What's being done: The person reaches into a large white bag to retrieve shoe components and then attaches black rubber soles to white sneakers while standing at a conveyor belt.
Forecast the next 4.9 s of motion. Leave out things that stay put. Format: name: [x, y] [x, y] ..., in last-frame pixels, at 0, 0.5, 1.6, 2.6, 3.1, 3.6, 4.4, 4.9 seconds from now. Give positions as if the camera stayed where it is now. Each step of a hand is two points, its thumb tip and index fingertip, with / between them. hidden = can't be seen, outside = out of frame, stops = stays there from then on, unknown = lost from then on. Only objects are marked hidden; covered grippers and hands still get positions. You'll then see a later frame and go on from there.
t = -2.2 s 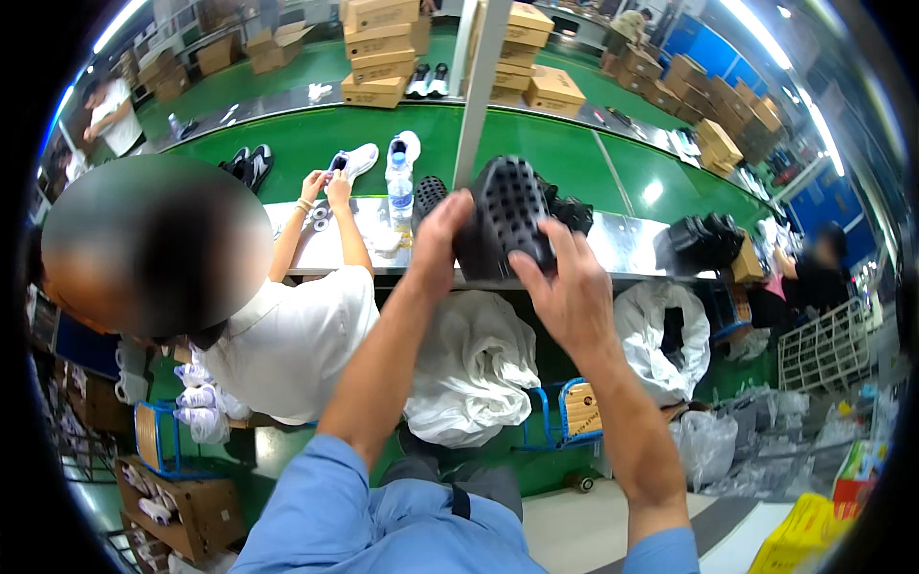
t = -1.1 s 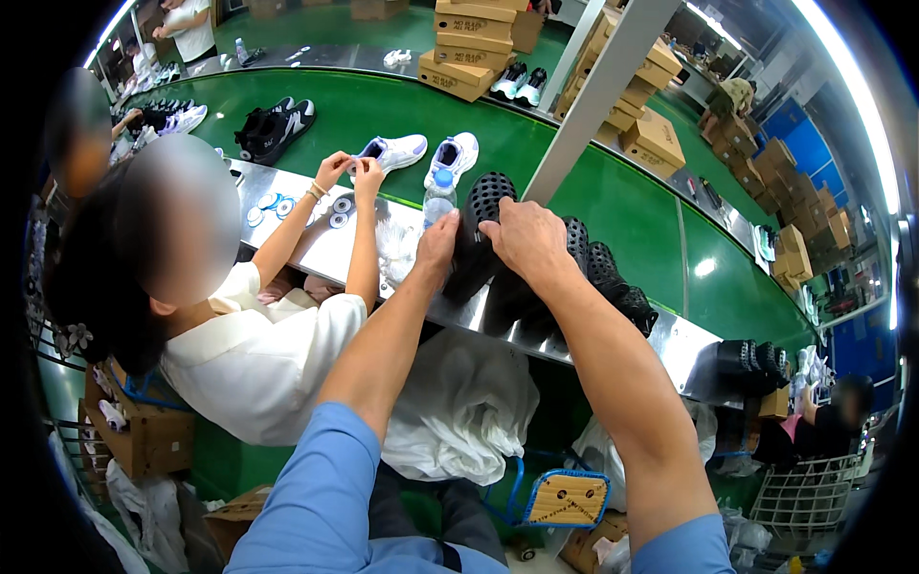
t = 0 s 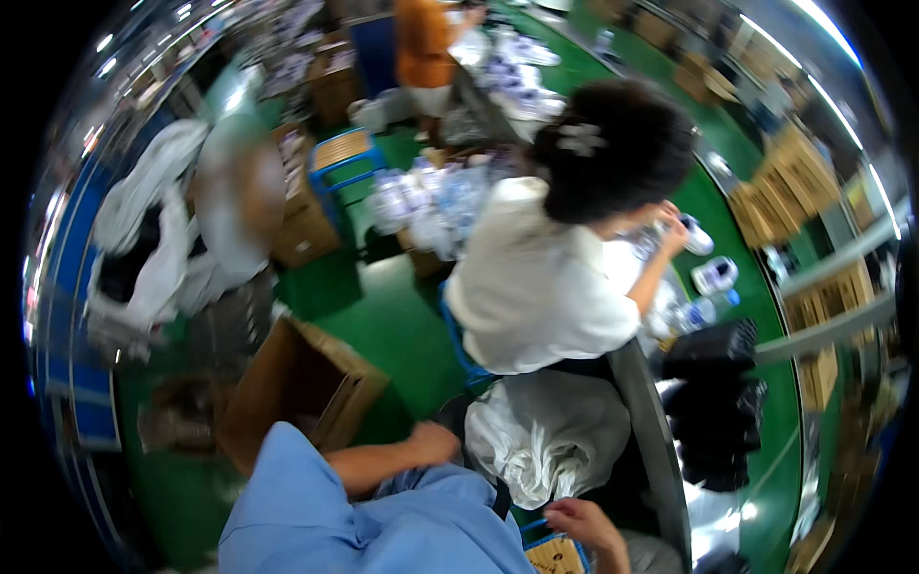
large white woven bag: [151, 179] [151, 179] [151, 179] [134, 198] [122, 195] [96, 177] [110, 158] [145, 214]
stack of black perforated shoe inserts: hidden hidden hidden hidden [98, 163] [107, 181] hidden hidden
left hand: [443, 454]/[439, 450] [359, 486]/[360, 492] [224, 257]/[226, 260] [121, 185]/[118, 188] [84, 155]/[82, 163] [90, 164]/[88, 169] [98, 164]/[96, 163] [134, 187]/[134, 190]
right hand: [546, 514]/[544, 514] [414, 468]/[423, 457] [242, 198]/[244, 193] [155, 178]/[158, 183] [134, 164]/[127, 161] [155, 185]/[135, 197] [155, 177]/[138, 192] [152, 176]/[139, 181]

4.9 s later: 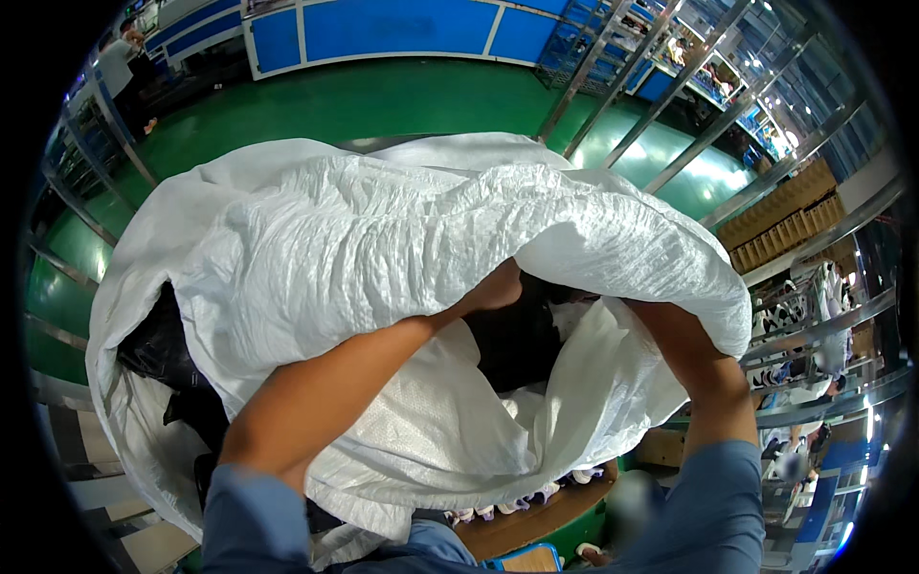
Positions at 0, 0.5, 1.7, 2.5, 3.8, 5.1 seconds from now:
large white woven bag: [459, 301] [486, 323] hidden hidden hidden hidden
left hand: [524, 285]/[516, 280] [541, 260]/[527, 248] unknown
right hand: [572, 279]/[566, 225] [612, 233]/[616, 217] unknown

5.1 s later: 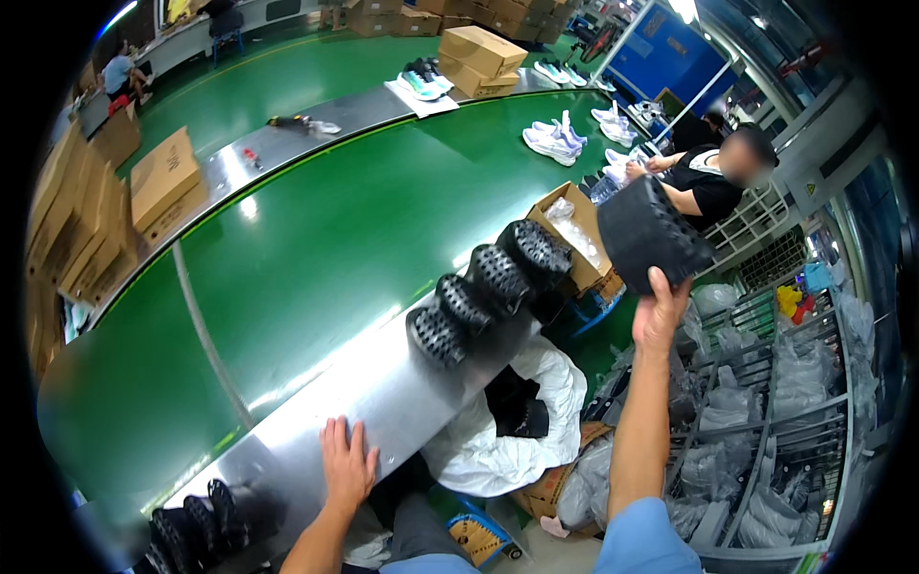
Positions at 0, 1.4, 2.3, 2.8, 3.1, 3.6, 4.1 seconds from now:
stack of black perforated shoe inserts: [650, 237] [533, 251] stops
crumpled white woven bag: [336, 560] [336, 560] [336, 560] [336, 560] [336, 560] [335, 547] [328, 542]
blue stool with wooden seat: [477, 535] [477, 535] [477, 535] [450, 569] [434, 565] [409, 558] [409, 558]
left hand: [373, 454]/[355, 425] [378, 457]/[362, 428] [356, 535]/[351, 531] [381, 525]/[382, 524] [370, 508]/[369, 507] [355, 532]/[352, 524] outside/[347, 573]
right hand: [654, 271]/[678, 247] [564, 272]/[574, 264] [302, 451]/[275, 420] [302, 458]/[274, 423] [303, 462]/[272, 428] [294, 441]/[269, 405] [286, 435]/[259, 401]

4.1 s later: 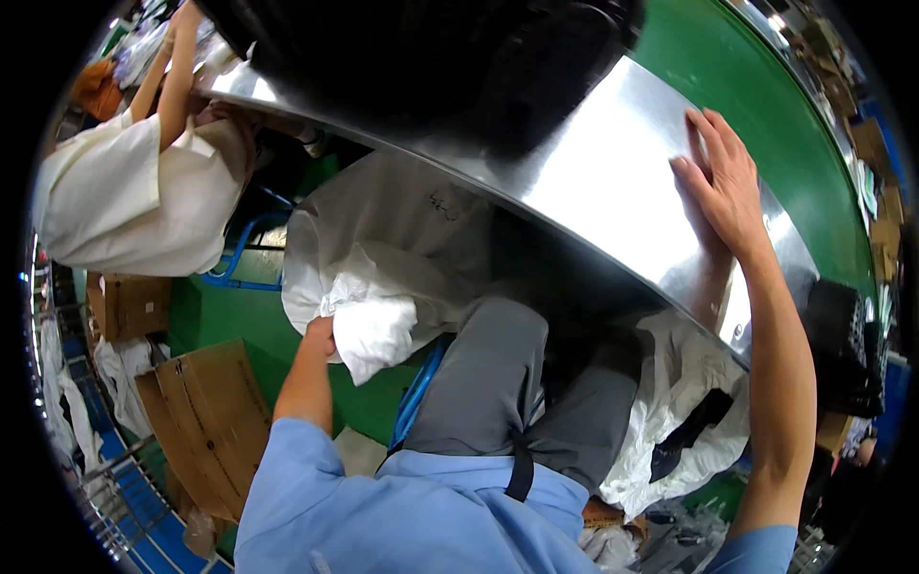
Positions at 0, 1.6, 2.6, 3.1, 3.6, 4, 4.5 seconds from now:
left hand: [348, 315]/[351, 309] [491, 331]/[492, 310] [725, 351]/[751, 300] [730, 342]/[753, 299] [727, 325]/[748, 290] [725, 317]/[743, 282] [735, 307]/[750, 283]
right hand: [678, 163]/[695, 115] [707, 337]/[739, 321] [532, 440]/[508, 441] [554, 445]/[530, 446] unknown

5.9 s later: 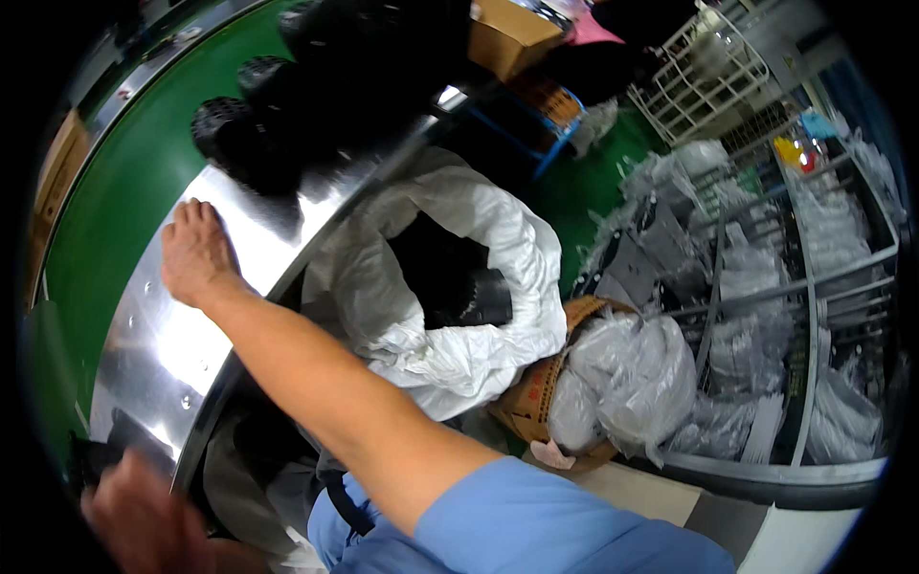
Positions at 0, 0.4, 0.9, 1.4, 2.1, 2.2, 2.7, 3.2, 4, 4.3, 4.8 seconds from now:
black perforated shoe insert: hidden hidden hidden [89, 459] [84, 460] [78, 463] [87, 465] [208, 422] [232, 420] [232, 423] [110, 482]
right hand: [169, 257]/[178, 227] [160, 248]/[171, 225] [184, 256]/[195, 223] [194, 245]/[199, 214] [193, 252]/[197, 218] [195, 249]/[198, 215] [193, 252]/[197, 219] [186, 256]/[191, 228] [188, 254]/[194, 224] [188, 252]/[195, 221] [197, 250]/[199, 218]

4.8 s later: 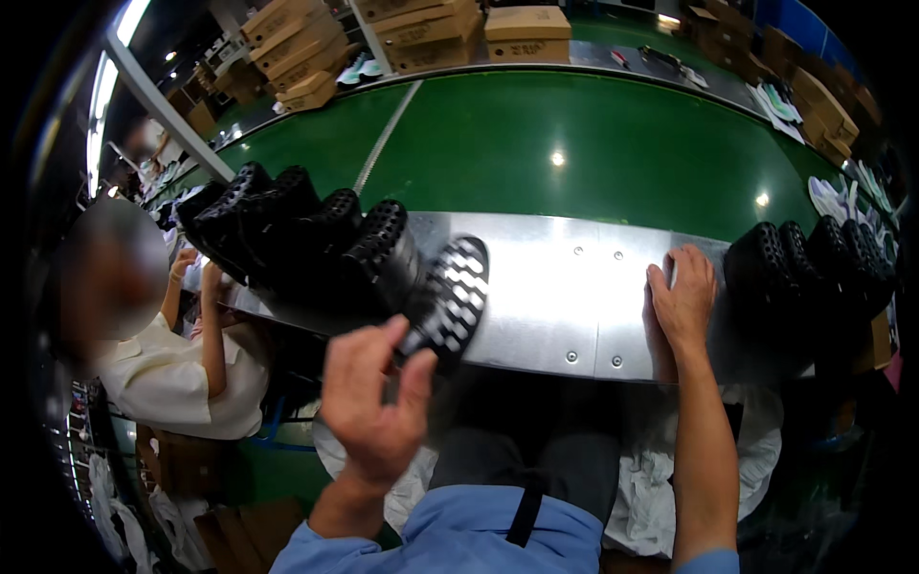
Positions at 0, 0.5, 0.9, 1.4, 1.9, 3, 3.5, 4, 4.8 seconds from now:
black perforated shoe insert: [448, 304] [376, 232] stops
black perforated shoe insert: [330, 212] [330, 212] [333, 216] [323, 183] [511, 359] [574, 483] [593, 489] [594, 491] [306, 221]
left hand: [427, 352]/[400, 321] [369, 251]/[352, 231] [304, 234]/[283, 225] [270, 261]/[258, 248] [461, 385]/[484, 389] [529, 497]/[566, 498] [542, 509]/[572, 520] [542, 504]/[570, 521] [283, 260]/[256, 245]

